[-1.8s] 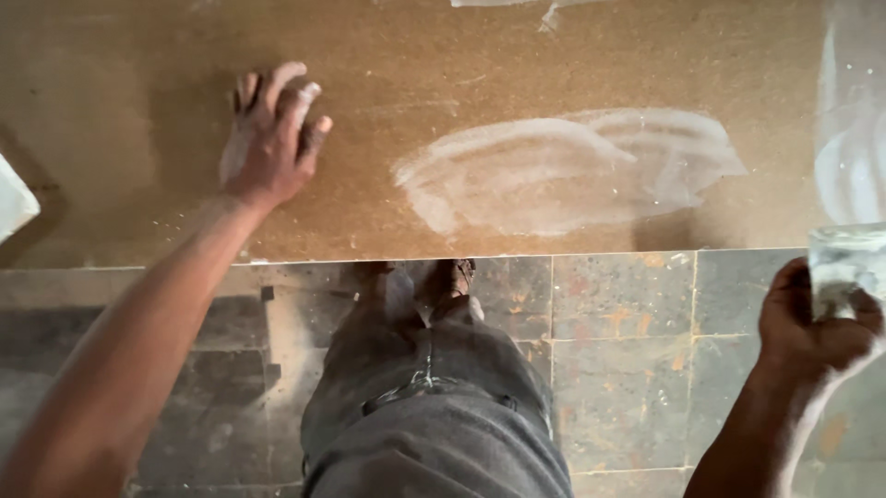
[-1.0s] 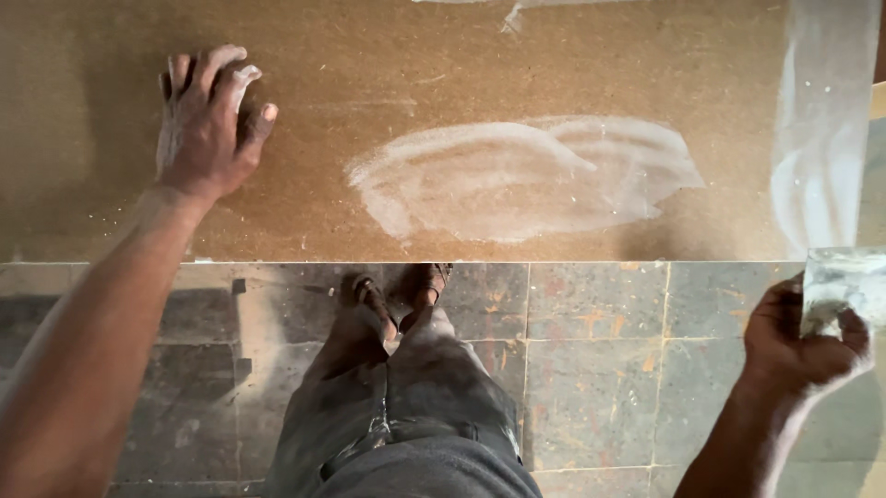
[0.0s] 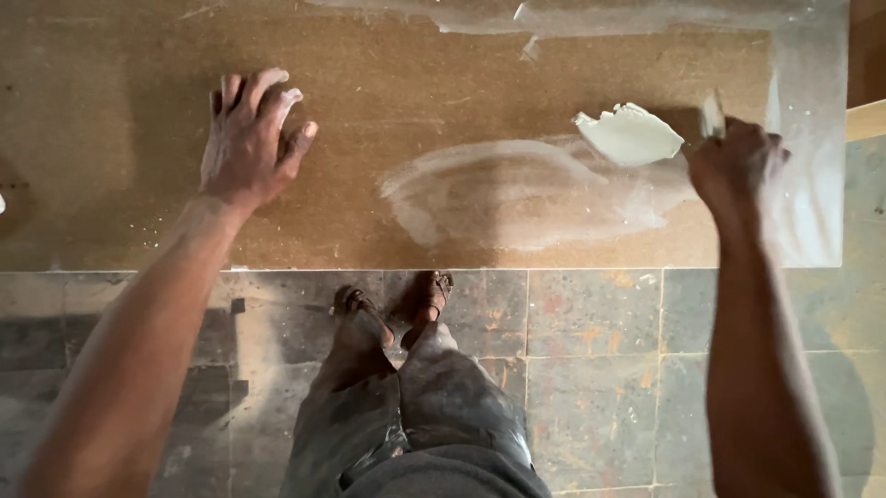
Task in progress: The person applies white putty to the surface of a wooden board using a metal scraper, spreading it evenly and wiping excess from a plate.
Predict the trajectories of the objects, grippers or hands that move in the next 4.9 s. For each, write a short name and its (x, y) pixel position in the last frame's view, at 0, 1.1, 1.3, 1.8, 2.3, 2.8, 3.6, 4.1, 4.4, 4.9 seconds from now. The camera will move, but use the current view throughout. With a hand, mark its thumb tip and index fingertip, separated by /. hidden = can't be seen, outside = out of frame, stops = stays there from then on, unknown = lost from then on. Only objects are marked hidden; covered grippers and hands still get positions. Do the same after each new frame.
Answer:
metal putty scraper: (713, 116) (469, 169) (579, 157) (452, 195) (428, 196) (89, 162) outside (18, 105) (23, 136) outside
left hand: (313, 127)/(288, 106) (313, 128)/(292, 106) (312, 126)/(291, 104) (311, 123)/(289, 100) (268, 133)/(271, 114) outside/(24, 309) outside outside outside outside/(48, 247)
right hand: (710, 145)/(711, 128) (507, 181)/(503, 179) (606, 176)/(598, 150) (486, 211)/(483, 189) (451, 212)/(450, 195) (110, 170)/(114, 147) outside (61, 79)/outside (63, 120)/(7, 141) (40, 74)/outside

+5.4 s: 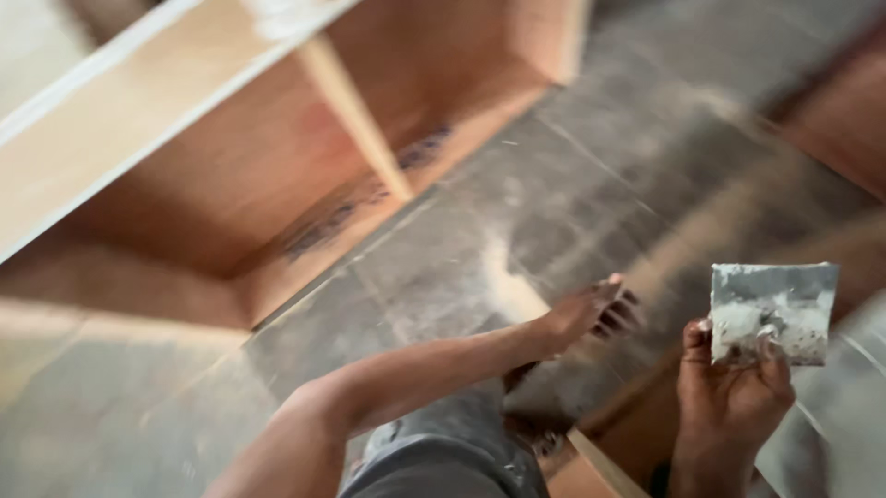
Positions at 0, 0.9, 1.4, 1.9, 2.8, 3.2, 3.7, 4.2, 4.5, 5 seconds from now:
metal putty scraper: (771, 314) (735, 413) (713, 474) outside outside outside outside outside outside (620, 476)
left hand: (605, 280)/(629, 311) (600, 346)/(614, 348) (620, 344)/(614, 353) (739, 408)/(748, 404) (755, 422)/(760, 418) (761, 418)/(761, 415) (764, 416)/(756, 408) (765, 414)/(764, 411) (778, 413)/(785, 409) (784, 391)/(796, 395)
right hand: (769, 340)/(767, 319) (598, 326)/(576, 299) outside/(727, 490) outside (567, 481)/(625, 493) outside outside outside outside outside/(629, 496)

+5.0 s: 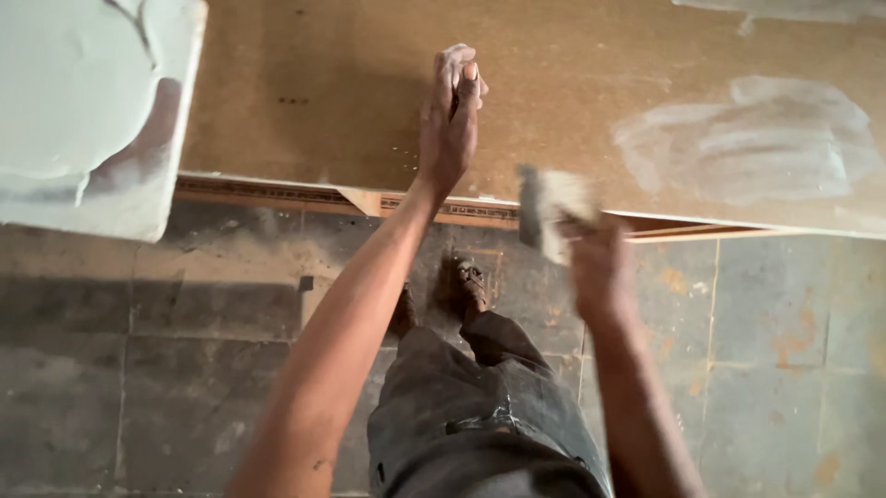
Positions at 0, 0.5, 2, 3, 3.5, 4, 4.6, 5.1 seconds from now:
metal putty scraper: (556, 212) (600, 215) (699, 365) (617, 196) (546, 165) (578, 87) (583, 49) (575, 80)
left hand: (472, 70)/(474, 57) (579, 203)/(579, 139) outside (503, 153)/(507, 150) (363, 53)/(380, 45) outside outside outside
right hand: (596, 227)/(572, 205) (624, 219)/(613, 205) (715, 378)/(713, 363) (646, 204)/(637, 182) (572, 167)/(569, 148) (585, 107)/(581, 87) (611, 41)/(602, 29) (584, 41)/(574, 38)

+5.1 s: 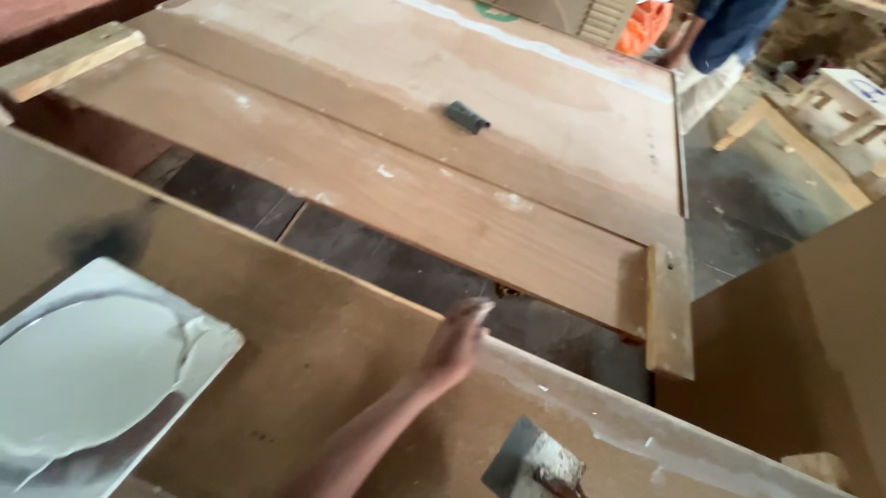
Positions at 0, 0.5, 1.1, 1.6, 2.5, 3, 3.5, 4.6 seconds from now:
metal putty scraper: (533, 463) (450, 462) outside outside outside outside outside outside
square white putty plate: (91, 380) (91, 380) (180, 381) (287, 467) outside outside outside outside
left hand: (479, 329)/(485, 305) (107, 422)/(42, 406) (75, 470)/(83, 438) outside/(215, 491) outside outside outside outside
right hand: (543, 431)/(537, 420) (471, 455)/(463, 443) outside outside outside outside outside outside

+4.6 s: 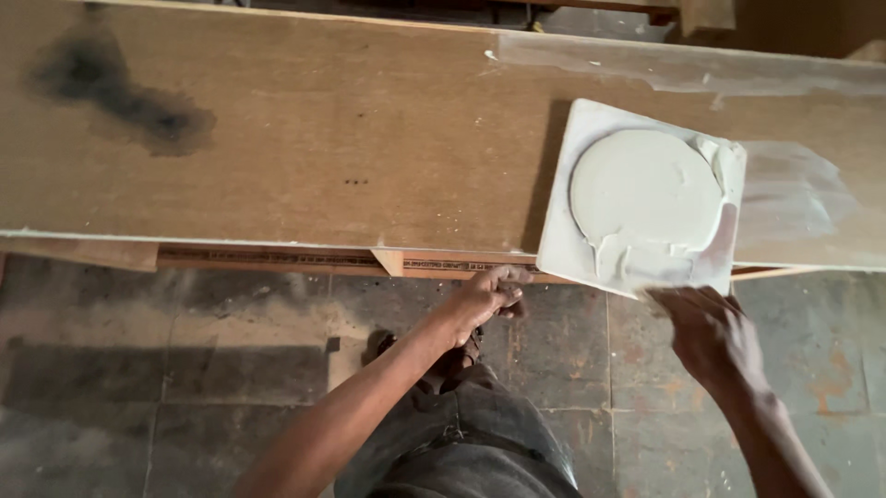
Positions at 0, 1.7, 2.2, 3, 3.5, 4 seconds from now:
metal putty scraper: (667, 297) (691, 331) (701, 307) (666, 268) (689, 277) (664, 310)
left hand: (518, 297)/(531, 284) outside unknown
right hand: (691, 303)/(659, 293) (697, 342)/(707, 327) (707, 321)/(714, 302) (665, 276)/(666, 251) (696, 286)/(671, 267) (685, 320)/(656, 291)

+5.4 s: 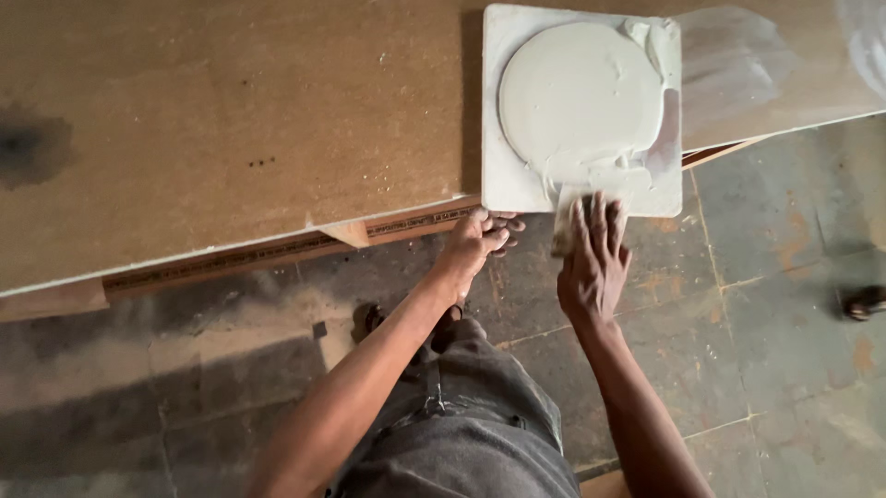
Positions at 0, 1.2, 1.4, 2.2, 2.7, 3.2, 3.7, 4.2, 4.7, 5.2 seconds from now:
metal putty scraper: (579, 221) (710, 184) (689, 159) (605, 147) (615, 231) (687, 61) (642, 19) (544, 99) (625, 160) (647, 186)
square white putty plate: (581, 109) (590, 113) (597, 114) (591, 113) (587, 118) (596, 115) (600, 117) (605, 124) (610, 117) (606, 111)
left hand: (507, 235)/(514, 219) (517, 206)/(526, 222) (500, 189)/(519, 222) (501, 191)/(514, 216) (496, 196)/(510, 222) (500, 199)/(510, 223) (506, 199)/(509, 232) (506, 204)/(511, 221) (506, 197)/(513, 216) (508, 193)/(517, 217)
right hand: (579, 249)/(582, 204) (724, 195)/(729, 180) (702, 166)/(704, 146) (620, 141)/(646, 119) (652, 233)/(623, 215) (702, 87)/(698, 65) (658, 41)/(662, 38) (582, 90)/(538, 103) (664, 176)/(649, 178) (655, 206)/(645, 178)

